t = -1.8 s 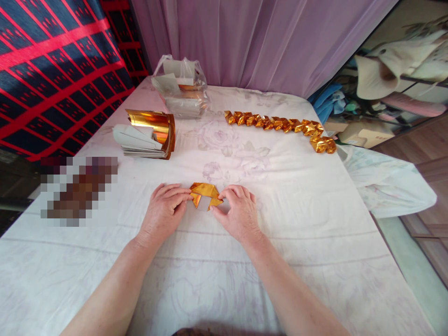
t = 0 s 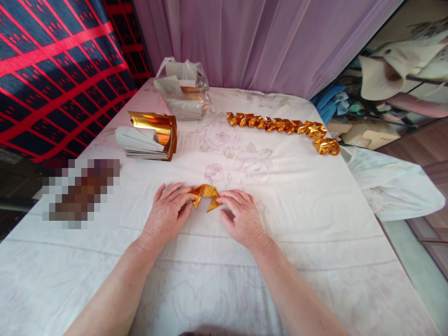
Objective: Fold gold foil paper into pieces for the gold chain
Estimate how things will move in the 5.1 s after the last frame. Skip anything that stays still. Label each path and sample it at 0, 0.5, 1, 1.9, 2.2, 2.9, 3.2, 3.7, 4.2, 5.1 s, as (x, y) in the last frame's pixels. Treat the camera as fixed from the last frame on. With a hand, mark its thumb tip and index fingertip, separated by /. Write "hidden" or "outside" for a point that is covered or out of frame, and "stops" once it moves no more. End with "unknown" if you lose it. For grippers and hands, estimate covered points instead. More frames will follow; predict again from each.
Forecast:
folded gold foil paper piece: (206, 193) (209, 196) (211, 198) (215, 202) stops
left hand: (187, 203)/(196, 201) (196, 210)/(200, 203) (202, 215)/(203, 208) (204, 213)/(204, 208) (204, 210)/(206, 208) (204, 211)/(207, 210) (204, 210)/(204, 209) (204, 206)/(200, 210) stops
right hand: (224, 210)/(215, 203) (223, 210)/(215, 202) (222, 212)/(215, 204) (231, 217)/(222, 210) (228, 214)/(221, 210) (230, 211)/(223, 208) (230, 209)/(225, 210) (229, 206)/(228, 210) (229, 204)/(230, 209) (230, 203)/(230, 205)

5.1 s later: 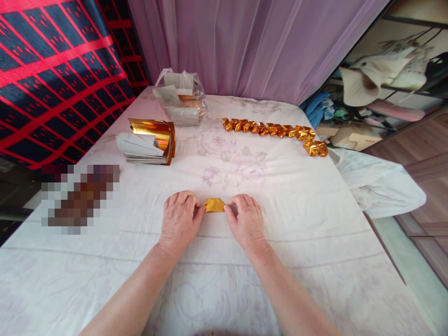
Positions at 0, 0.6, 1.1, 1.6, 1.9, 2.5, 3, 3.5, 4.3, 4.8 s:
left hand: (202, 207)/(198, 210) (198, 208)/(204, 208) (202, 208)/(203, 207) (205, 208)/(203, 206) (210, 206)/(203, 206) (197, 207)/(202, 207) (199, 220)/(204, 212) (197, 219)/(201, 215) (198, 217)/(202, 214) (206, 226)/(209, 216)
right hand: (228, 205)/(228, 207) (225, 208)/(222, 207) (216, 207)/(221, 205) (231, 205)/(221, 206) (230, 205)/(220, 205) (224, 205)/(222, 207) (207, 200)/(219, 204) (208, 201)/(220, 205) (221, 206)/(220, 208) (224, 211)/(220, 203)

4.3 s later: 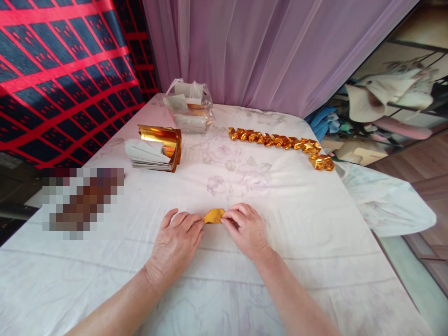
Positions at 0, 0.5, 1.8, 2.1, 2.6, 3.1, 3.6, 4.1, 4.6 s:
folded gold foil paper piece: (214, 216) (216, 216) (224, 221) (225, 222) (224, 224) (225, 221) (225, 219) stops
left hand: (201, 227)/(205, 224) (209, 238)/(212, 227) (224, 252)/(223, 225) (224, 252)/(225, 228) (222, 251)/(224, 230) (221, 249)/(224, 229) (221, 248)/(223, 228) (216, 241)/(221, 227) (220, 233)/(218, 216)
right hand: (225, 217)/(224, 219) (228, 223)/(224, 214) (231, 217)/(226, 204) (228, 217)/(226, 204) (226, 204)/(227, 203) (227, 209)/(228, 201) (226, 233)/(227, 207) (233, 217)/(227, 201) (230, 217)/(230, 207)

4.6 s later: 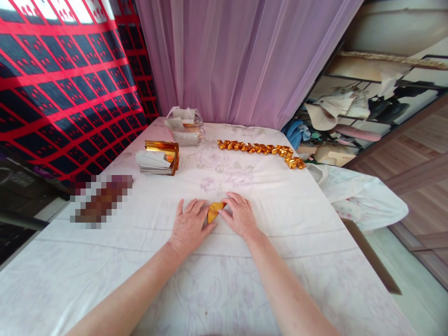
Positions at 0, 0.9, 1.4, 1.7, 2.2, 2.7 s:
folded gold foil paper piece: (215, 211) (216, 212) (215, 210) (213, 204) (218, 189) (218, 190)
left hand: (213, 221)/(211, 209) (202, 215)/(207, 212) (203, 214)/(206, 211) (203, 204)/(204, 208) (209, 190)/(210, 191) (207, 191)/(208, 190)
right hand: (221, 210)/(221, 202) (228, 218)/(225, 208) (225, 213)/(222, 210) (225, 205)/(221, 207) (229, 190)/(225, 186) (228, 193)/(222, 191)

